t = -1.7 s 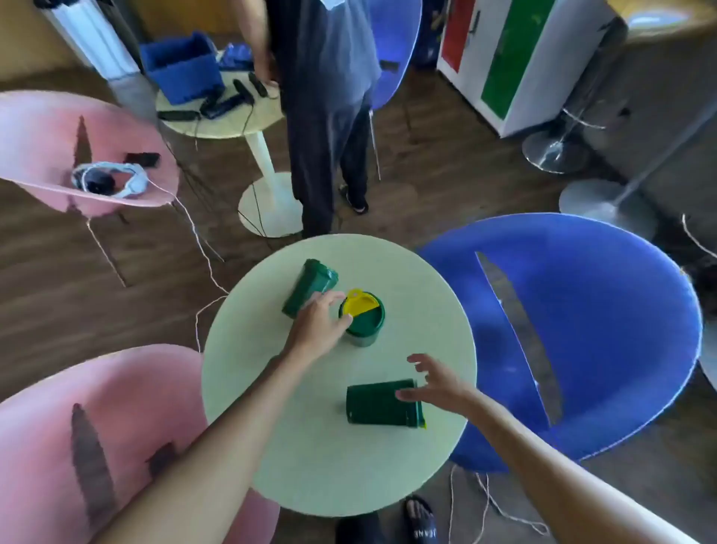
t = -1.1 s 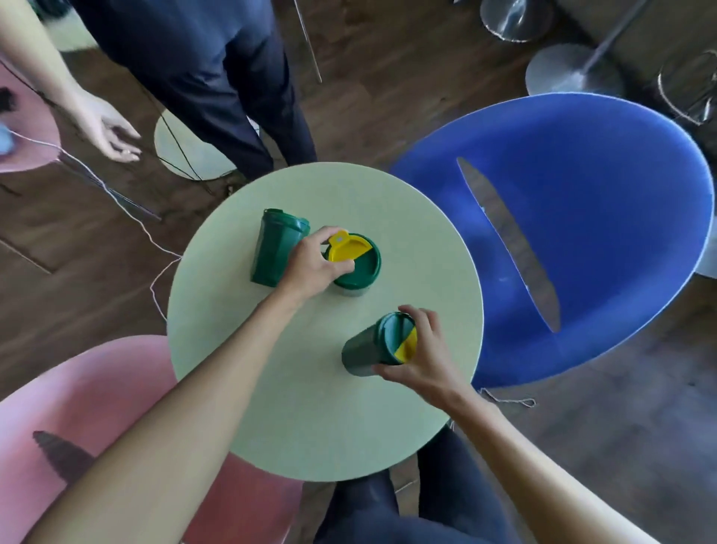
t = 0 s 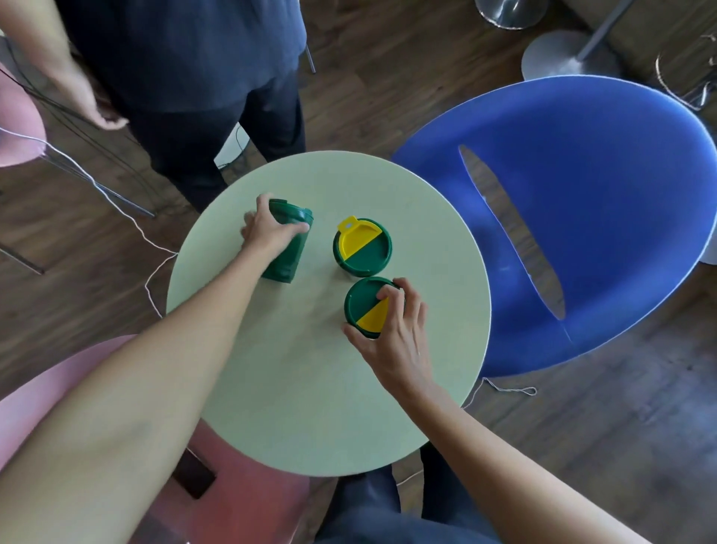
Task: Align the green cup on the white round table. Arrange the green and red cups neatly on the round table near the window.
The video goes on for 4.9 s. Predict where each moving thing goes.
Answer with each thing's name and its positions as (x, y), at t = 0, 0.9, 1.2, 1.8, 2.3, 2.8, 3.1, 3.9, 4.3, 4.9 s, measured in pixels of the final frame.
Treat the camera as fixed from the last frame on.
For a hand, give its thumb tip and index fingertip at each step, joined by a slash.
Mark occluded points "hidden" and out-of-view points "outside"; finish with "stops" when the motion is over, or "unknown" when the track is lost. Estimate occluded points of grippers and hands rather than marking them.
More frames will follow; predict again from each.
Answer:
green cup with yellow lid flap: (286, 240) (307, 271) (310, 280) (311, 284) (292, 286) hidden hidden hidden hidden hidden
left hand: (307, 227)/(274, 197) (305, 275)/(286, 247) (309, 281)/(293, 252) (313, 284)/(297, 254) (360, 246)/(365, 241) outside outside outside outside outside
right hand: (345, 327)/(378, 295) (352, 335)/(377, 296) (351, 345)/(372, 303) (347, 342)/(372, 299) (446, 278)/(442, 274) outside outside outside outside outside

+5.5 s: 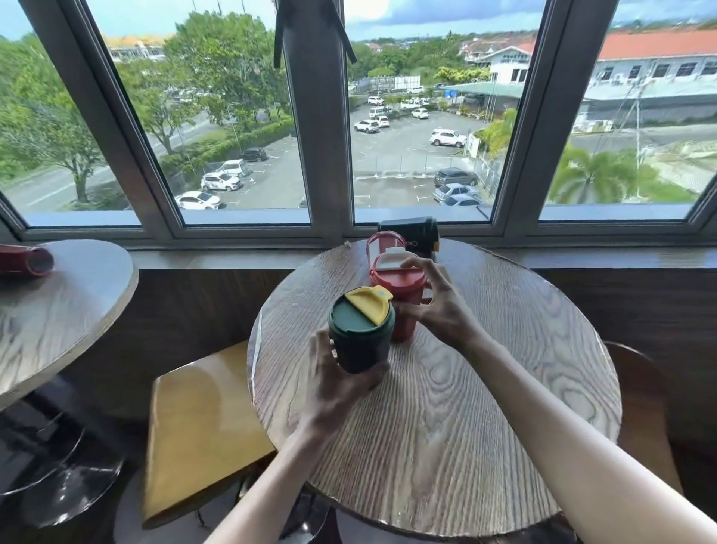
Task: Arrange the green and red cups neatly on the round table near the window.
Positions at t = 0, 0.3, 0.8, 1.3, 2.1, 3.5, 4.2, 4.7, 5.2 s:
dark green cup with yellow lid flap: (362, 330) (368, 333) (375, 333) (404, 336) (398, 337) stops
dark green cup with yellow lid flap: (410, 236) (410, 236) (410, 236) (410, 236) (410, 236) (469, 266) (466, 337) stops
left hand: (388, 370)/(346, 336) (394, 379)/(353, 333) (395, 376)/(360, 328) (408, 381)/(388, 334) (354, 297)/(354, 279) (403, 269)/(376, 240) (402, 303)/(397, 278) (400, 304)/(399, 280) (389, 270)/(376, 252)
right hand: (391, 306)/(401, 266) (395, 314)/(401, 267) (413, 306)/(401, 268) (427, 296)/(403, 269) (449, 275)/(447, 254) (457, 275)/(490, 234) (453, 347)/(471, 303) (447, 353)/(467, 309) (493, 257)/(492, 257)

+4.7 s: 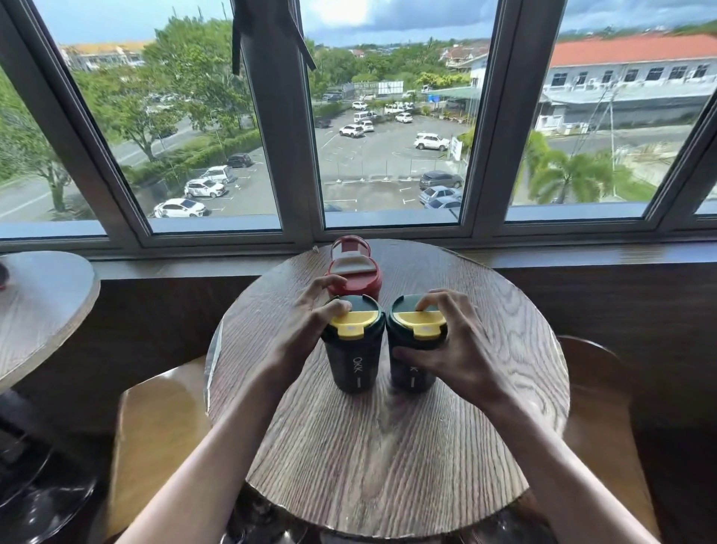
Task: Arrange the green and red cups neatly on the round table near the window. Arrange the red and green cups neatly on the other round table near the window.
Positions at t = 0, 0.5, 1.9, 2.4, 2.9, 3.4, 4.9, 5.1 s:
red cup with white lid flap: (351, 246) (351, 246) (403, 257) (414, 269) (414, 272) (411, 273) hidden hidden
left hand: (350, 308)/(351, 284) (340, 274)/(331, 257) (351, 277)/(344, 264) (353, 277)/(346, 263) (353, 277)/(345, 265) (352, 277)/(345, 265) outside outside
right hand: (393, 356)/(414, 311) (438, 259)/(439, 259) (390, 258)/(408, 239) (412, 260)/(428, 242) (409, 260)/(403, 247) (405, 266)/(395, 254) outside outside

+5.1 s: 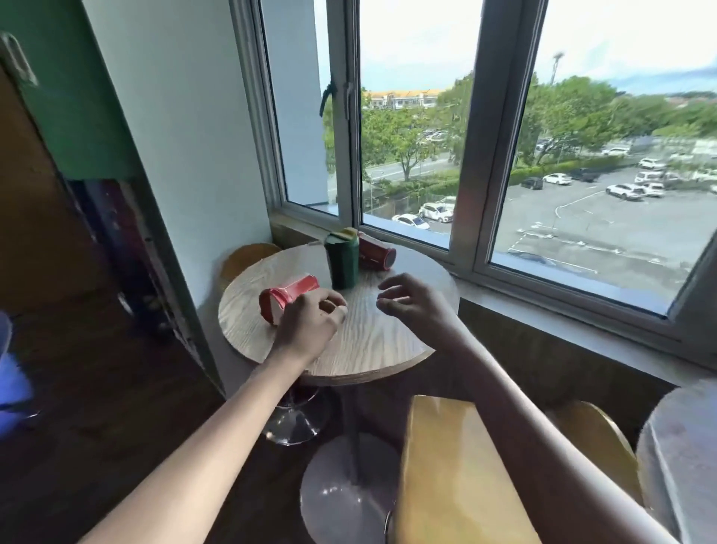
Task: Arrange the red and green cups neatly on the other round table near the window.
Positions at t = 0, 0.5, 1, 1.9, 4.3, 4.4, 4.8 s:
red cup with white lid flap: (287, 298) (287, 298) (287, 302) (313, 277) hidden (323, 269) (315, 264)
left hand: (341, 308)/(346, 307) (279, 266)/(284, 264) (281, 296)/(309, 283) (296, 298)/(318, 280) unknown
right hand: (379, 304)/(381, 290) (319, 277)/(320, 271) (342, 235)/(356, 231) (345, 236)/(351, 232) unknown

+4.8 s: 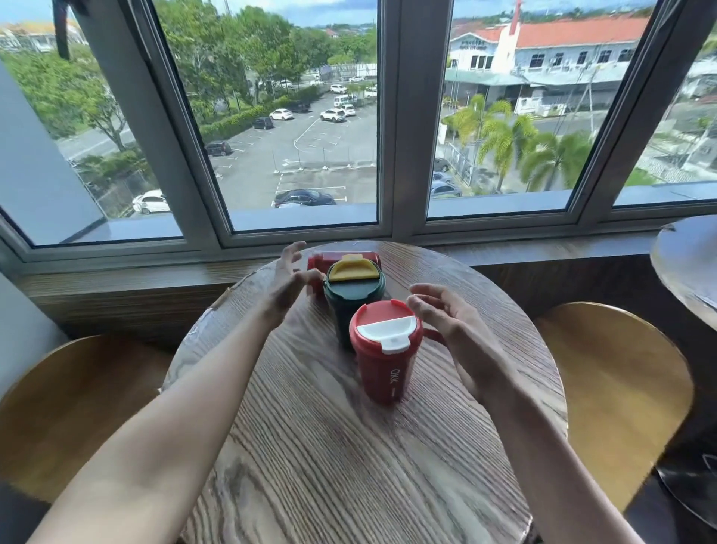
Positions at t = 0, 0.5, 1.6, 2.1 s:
red cup with white lid flap: (326, 267) (326, 262) (296, 367) (316, 361)
left hand: (324, 278)/(309, 248) (332, 291)/(307, 256) (307, 384)/(292, 318) (339, 405)/(312, 356)
right hand: (408, 299)/(405, 288) (394, 314)/(390, 306) (376, 399)/(390, 342) (377, 401)/(398, 354)

